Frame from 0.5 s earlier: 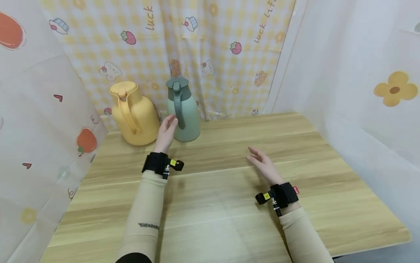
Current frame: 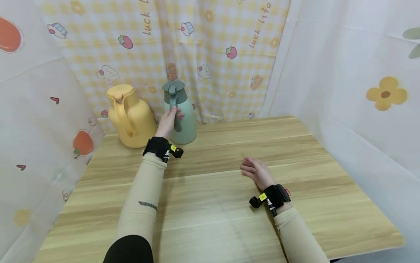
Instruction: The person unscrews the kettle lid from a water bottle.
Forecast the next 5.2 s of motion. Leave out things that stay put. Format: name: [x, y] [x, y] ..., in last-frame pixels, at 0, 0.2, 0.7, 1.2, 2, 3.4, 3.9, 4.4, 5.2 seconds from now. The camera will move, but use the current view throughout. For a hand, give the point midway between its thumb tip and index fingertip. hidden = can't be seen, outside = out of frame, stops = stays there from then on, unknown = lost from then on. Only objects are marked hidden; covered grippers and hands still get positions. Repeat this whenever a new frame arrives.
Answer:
green thermos kettle: [180, 115] [182, 115] [183, 117] [190, 124] [205, 143] [210, 148] stops
dark green kettle lid: [173, 86] [173, 86] [173, 86] [183, 95] [202, 111] [210, 114] stops
left hand: [174, 108] [176, 105] [175, 108] [181, 118] [193, 142] [192, 146] stops
right hand: [245, 160] [246, 160] [245, 159] [245, 159] [244, 160] [201, 105] [198, 120] [197, 121] [194, 121]

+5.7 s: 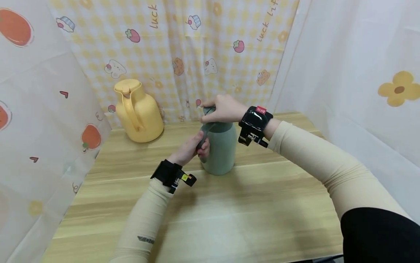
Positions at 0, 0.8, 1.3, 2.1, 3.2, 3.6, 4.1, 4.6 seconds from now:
left hand: [199, 142] [200, 140] [200, 141] [195, 139] [189, 136] stops
right hand: [198, 114] [202, 109] [201, 110] [200, 111] [201, 109] [204, 113] [208, 116] [208, 115]

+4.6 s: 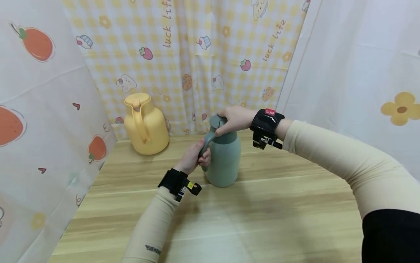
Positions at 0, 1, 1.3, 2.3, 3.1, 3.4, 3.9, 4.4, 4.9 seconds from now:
right hand: [218, 128] [214, 124] [215, 124] [225, 130] [226, 126] [225, 127] [226, 129] stops

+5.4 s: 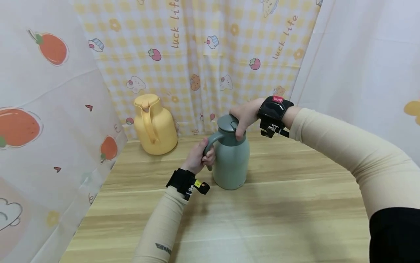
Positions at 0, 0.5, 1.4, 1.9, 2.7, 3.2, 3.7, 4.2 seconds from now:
right hand: [233, 130] [231, 135] [220, 130] [221, 128] [218, 127] [222, 120] [220, 127] [228, 126]

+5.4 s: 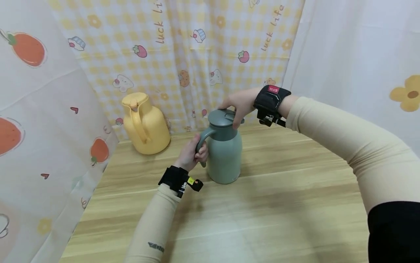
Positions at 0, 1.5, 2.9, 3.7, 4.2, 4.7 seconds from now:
left hand: [195, 144] [191, 139] stops

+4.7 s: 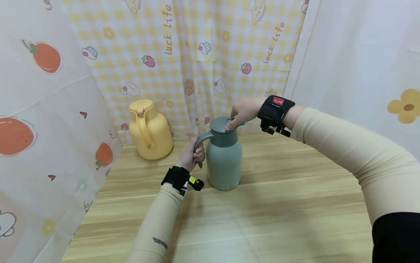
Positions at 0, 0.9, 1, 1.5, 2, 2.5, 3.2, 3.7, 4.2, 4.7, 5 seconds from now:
green thermos kettle: [224, 156] [224, 157] [224, 157] [226, 154] [234, 153] [238, 154] [244, 154] stops
dark green kettle lid: [222, 123] [225, 123] [225, 123] [225, 123] [225, 123] [239, 122] stops
left hand: [194, 144] [205, 154] [208, 156] [228, 155] [233, 156] [231, 126] [242, 124] stops
right hand: [232, 127] [224, 133] [224, 143] [226, 146] [239, 142] [247, 142] [251, 146] [255, 151] stops

